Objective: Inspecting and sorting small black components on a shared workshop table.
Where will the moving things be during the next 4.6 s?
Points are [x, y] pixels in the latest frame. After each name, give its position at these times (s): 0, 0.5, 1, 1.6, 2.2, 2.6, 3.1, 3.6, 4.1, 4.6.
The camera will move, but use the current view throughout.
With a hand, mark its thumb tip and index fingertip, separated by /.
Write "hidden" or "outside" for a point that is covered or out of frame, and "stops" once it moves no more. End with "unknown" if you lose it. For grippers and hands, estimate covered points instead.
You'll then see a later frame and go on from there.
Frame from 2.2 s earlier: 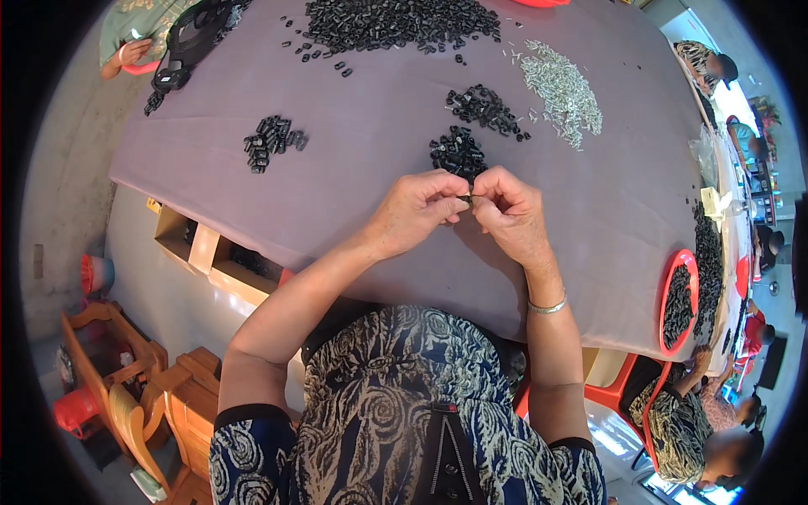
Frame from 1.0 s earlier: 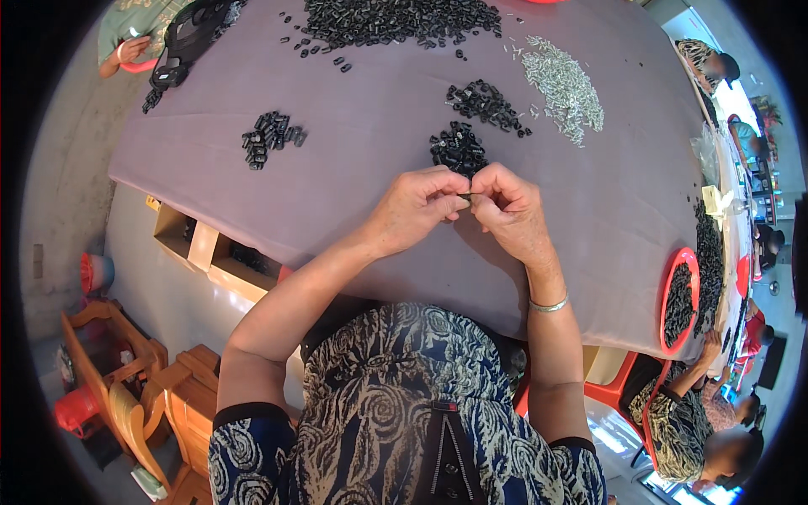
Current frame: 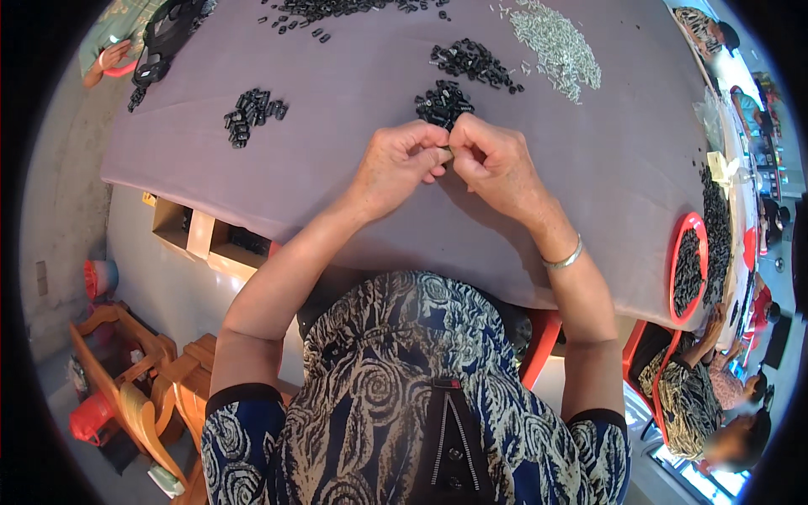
left hand: [447, 153]/[452, 149] [444, 146]/[452, 140] [443, 142]/[452, 134] [470, 168]/[477, 151] [469, 157]/[476, 144] [465, 147]/[473, 137] [447, 143]/[454, 143] [420, 136]/[431, 113] [482, 132]/[497, 122] [490, 123]/[501, 123]
right hand: [463, 153]/[474, 152] [468, 136]/[465, 139] [458, 118]/[450, 161] [474, 145]/[433, 155] [466, 137]/[458, 154] [464, 125]/[446, 142] [455, 119]/[465, 161] [442, 120]/[466, 163] [465, 119]/[475, 149] [476, 106]/[478, 146]

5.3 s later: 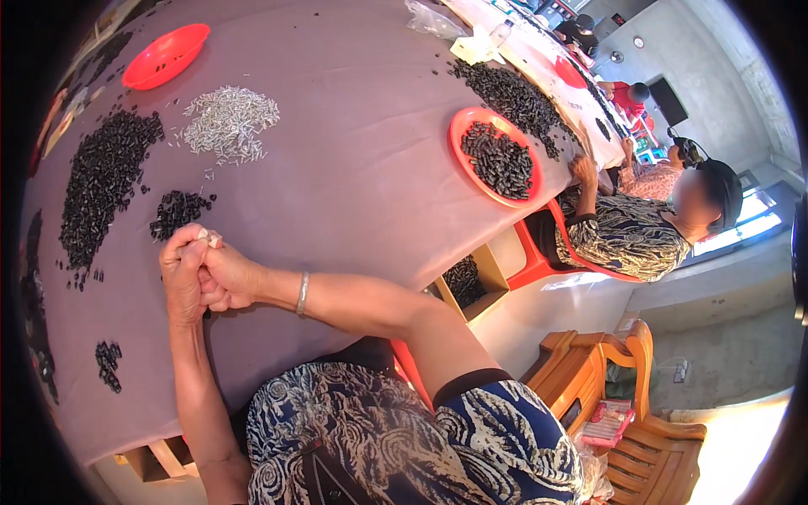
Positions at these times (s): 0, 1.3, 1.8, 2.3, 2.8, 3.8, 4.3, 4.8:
small black plastic component: hidden [202, 248] [191, 257] [191, 263] [190, 270] [176, 277] [190, 287] [196, 286]
small black plastic insert: hidden hidden hidden hidden hidden [218, 302] [218, 303] [204, 282]
left hand: [200, 241]/[206, 236] [211, 256]/[198, 231] [195, 267]/[190, 250] [193, 272]/[187, 260] [192, 280]/[189, 266] [172, 283]/[175, 271] [187, 294]/[189, 282] [192, 293]/[196, 282]
right hand: [184, 248]/[210, 268] [203, 223]/[212, 254] [192, 236]/[211, 271] [192, 243]/[216, 272] [187, 254]/[213, 280] [221, 284]/[217, 281] [231, 296]/[228, 294] [215, 276]/[211, 277]

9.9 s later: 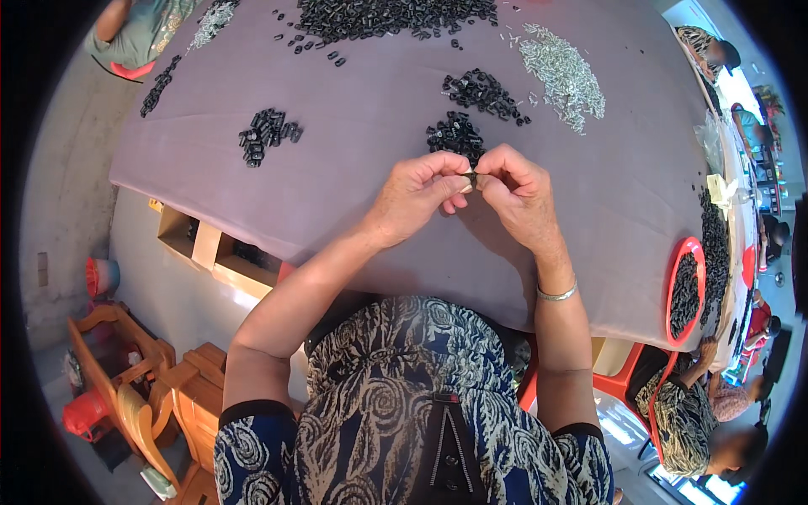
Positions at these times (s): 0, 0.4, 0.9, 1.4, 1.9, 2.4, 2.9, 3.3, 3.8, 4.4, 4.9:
small black plastic component: [470, 179] [470, 181] [469, 183] [466, 179] [468, 168] [461, 165] [458, 166] [351, 120] [318, 123] stops
small black plastic component: hidden hidden hidden hidden hidden hidden hidden [454, 201] [452, 202] [451, 169] [442, 163]
left hand: [462, 179]/[471, 175] [463, 182]/[472, 180] [465, 184]/[473, 183] [463, 181]/[471, 183] [461, 173]/[470, 169] [458, 170]/[467, 164] [456, 170]/[463, 165] [347, 124]/[346, 117] [406, 158]/[414, 142] [449, 182]/[455, 166] [441, 172]/[447, 162]
right hand: [488, 176]/[486, 175] [488, 180]/[486, 179] [490, 184]/[492, 181] [486, 180]/[488, 179] [482, 163]/[480, 167] [469, 156]/[462, 185] [466, 160]/[465, 186] [473, 190]/[479, 188] [463, 205]/[468, 198] [463, 176]/[467, 174] [462, 182]/[469, 166]

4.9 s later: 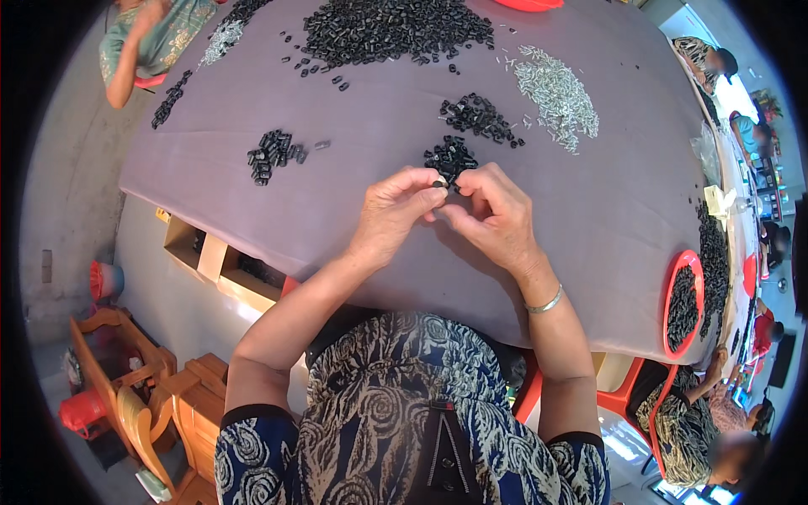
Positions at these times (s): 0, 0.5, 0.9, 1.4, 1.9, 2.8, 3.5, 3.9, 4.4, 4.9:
small black plastic insert: hidden hidden hidden hidden hidden hidden hidden [471, 185] [463, 191] [457, 193]
right hand: [457, 203]/[462, 187] [450, 202]/[449, 194] [445, 202]/[441, 191] [450, 196]/[448, 192] [472, 203]/[471, 198] [493, 183]/[493, 177] [484, 188]/[485, 186] [481, 185]/[481, 182] [476, 189]/[475, 186] [469, 192]/[467, 188]

